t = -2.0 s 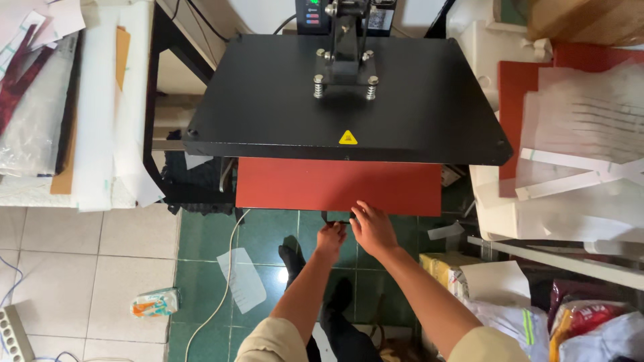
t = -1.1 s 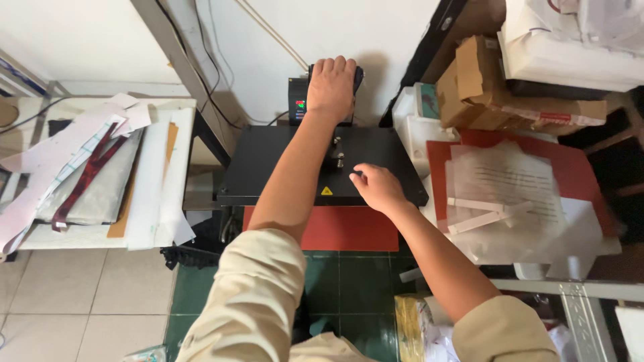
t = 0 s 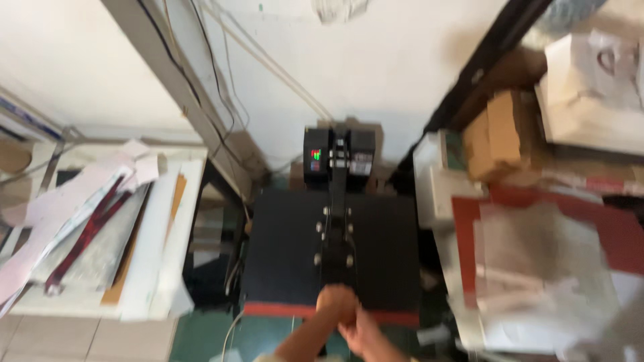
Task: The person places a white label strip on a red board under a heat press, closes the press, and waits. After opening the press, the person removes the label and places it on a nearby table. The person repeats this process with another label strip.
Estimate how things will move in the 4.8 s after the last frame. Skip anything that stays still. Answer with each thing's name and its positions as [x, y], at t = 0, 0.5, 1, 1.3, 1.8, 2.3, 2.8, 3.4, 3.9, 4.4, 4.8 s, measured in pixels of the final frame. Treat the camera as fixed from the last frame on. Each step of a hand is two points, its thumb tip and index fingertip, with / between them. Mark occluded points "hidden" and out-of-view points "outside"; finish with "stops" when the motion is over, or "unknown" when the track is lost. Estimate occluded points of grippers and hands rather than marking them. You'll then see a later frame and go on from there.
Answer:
right hand: [356, 293]/[345, 292] [338, 267]/[331, 273] [347, 268]/[358, 269] [374, 255]/[388, 244] [366, 276]/[363, 269] [369, 309]/[370, 304] [336, 324]/[341, 306] [342, 344]/[356, 314] [337, 345]/[351, 319] [344, 330]/[358, 305] [359, 334]/[372, 306]

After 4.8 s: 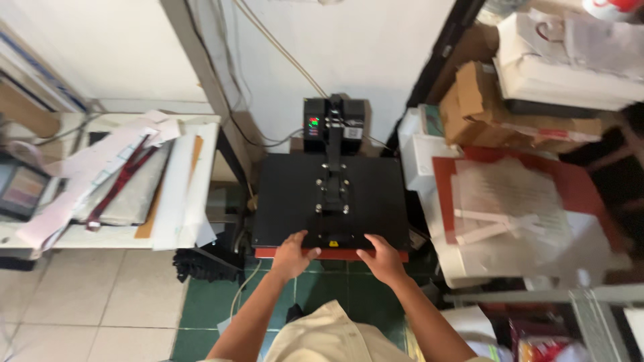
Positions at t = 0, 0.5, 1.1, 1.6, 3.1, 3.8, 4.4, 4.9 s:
left hand: [318, 251]/[303, 230] [318, 265]/[305, 245] [305, 257]/[309, 251] [299, 262]/[300, 260] [295, 256]/[292, 248] [283, 241]/[280, 227] [307, 249]/[302, 232] [322, 268]/[318, 255]
right hand: [356, 249]/[366, 231] [350, 263]/[364, 237] [355, 258]/[364, 236] [353, 259]/[359, 240] [335, 251]/[347, 241] [324, 244]/[337, 232] [342, 247]/[344, 239] [359, 255]/[356, 250]

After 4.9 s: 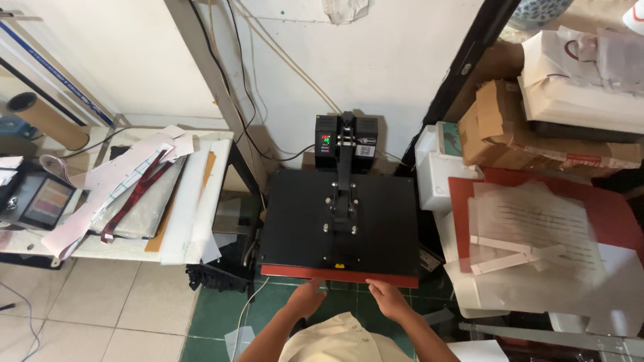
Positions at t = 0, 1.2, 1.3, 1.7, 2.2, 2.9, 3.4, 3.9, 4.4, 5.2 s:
left hand: [326, 292]/[324, 278] [330, 306]/[324, 294] [328, 305]/[322, 293] [321, 298]/[316, 286] [315, 291]/[312, 282] [301, 286]/[300, 278] [284, 276]/[283, 276] [264, 271]/[263, 267] [270, 282]/[269, 278] [285, 294]/[282, 288]
right hand: [365, 282]/[363, 275] [371, 292]/[372, 283] [370, 293]/[372, 283] [363, 291]/[365, 280] [361, 291]/[364, 280] [346, 285]/[352, 274] [325, 270]/[331, 260] [307, 264]/[313, 252] [312, 266]/[315, 253] [330, 272]/[331, 260]

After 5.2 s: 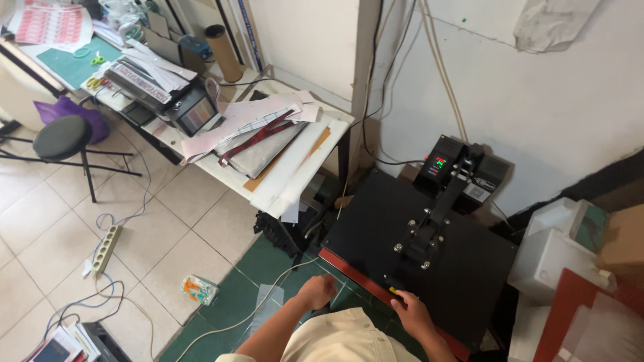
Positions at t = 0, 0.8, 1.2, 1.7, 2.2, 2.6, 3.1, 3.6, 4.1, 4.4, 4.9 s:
left hand: [336, 290]/[335, 282] [341, 285]/[339, 278] [325, 277]/[324, 270] [333, 279]/[335, 263] [342, 283]/[346, 270] [342, 290]/[344, 284] [335, 287]/[333, 282] [357, 303]/[356, 295] [373, 317]/[370, 310] [380, 321]/[379, 313] [373, 319]/[371, 306]
right hand: [388, 295]/[393, 284] [391, 295]/[396, 287] [380, 295]/[387, 287] [376, 307]/[401, 291] [381, 320]/[405, 313] [376, 331]/[397, 326] [372, 316]/[389, 309] [391, 334]/[403, 329] [402, 351]/[412, 341] [411, 359]/[420, 347] [402, 358]/[412, 346]

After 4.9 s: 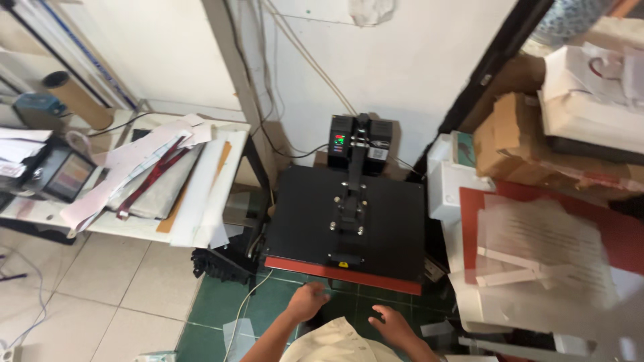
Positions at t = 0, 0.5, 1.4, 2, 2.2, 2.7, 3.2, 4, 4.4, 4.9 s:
left hand: [330, 296]/[325, 286] [325, 289]/[321, 279] [343, 266]/[347, 264] [354, 283]/[350, 282] [332, 284]/[328, 279] [298, 261]/[303, 257] [264, 251]/[267, 251] [277, 249]/[274, 251] [284, 249]/[281, 249] [327, 253]/[325, 223]
right hand: [365, 317]/[371, 303] [362, 301]/[368, 288] [363, 280]/[367, 260] [352, 282]/[348, 278] [360, 280]/[353, 272] [336, 264]/[337, 250] [297, 260]/[300, 248] [308, 263]/[313, 252] [310, 267]/[316, 257] [329, 250]/[324, 254]

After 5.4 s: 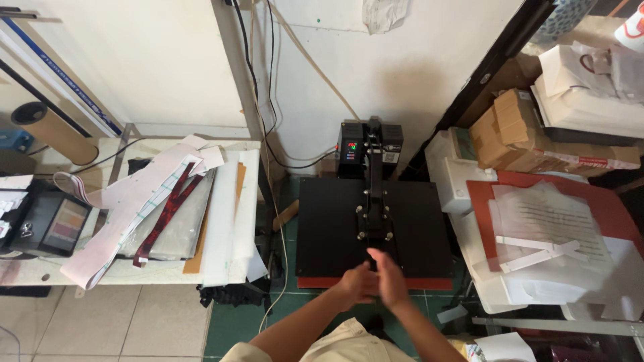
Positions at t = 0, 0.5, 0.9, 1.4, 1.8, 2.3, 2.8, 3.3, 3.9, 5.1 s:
left hand: [370, 264]/[380, 268] [405, 249]/[403, 233] [358, 280]/[359, 263] [366, 281]/[364, 274] [378, 293]/[379, 292] [376, 288]/[374, 288] [361, 283]/[364, 285] [364, 278]/[365, 279] [367, 274]/[368, 275] [381, 296]/[373, 292]
right hand: [383, 257]/[373, 247] [391, 255]/[382, 237] [419, 239]/[403, 237] [409, 278]/[409, 264] [407, 288]/[405, 272] [416, 287]/[415, 274] [413, 283]/[413, 271] [407, 280]/[407, 269] [405, 282]/[404, 270] [408, 295]/[407, 281]

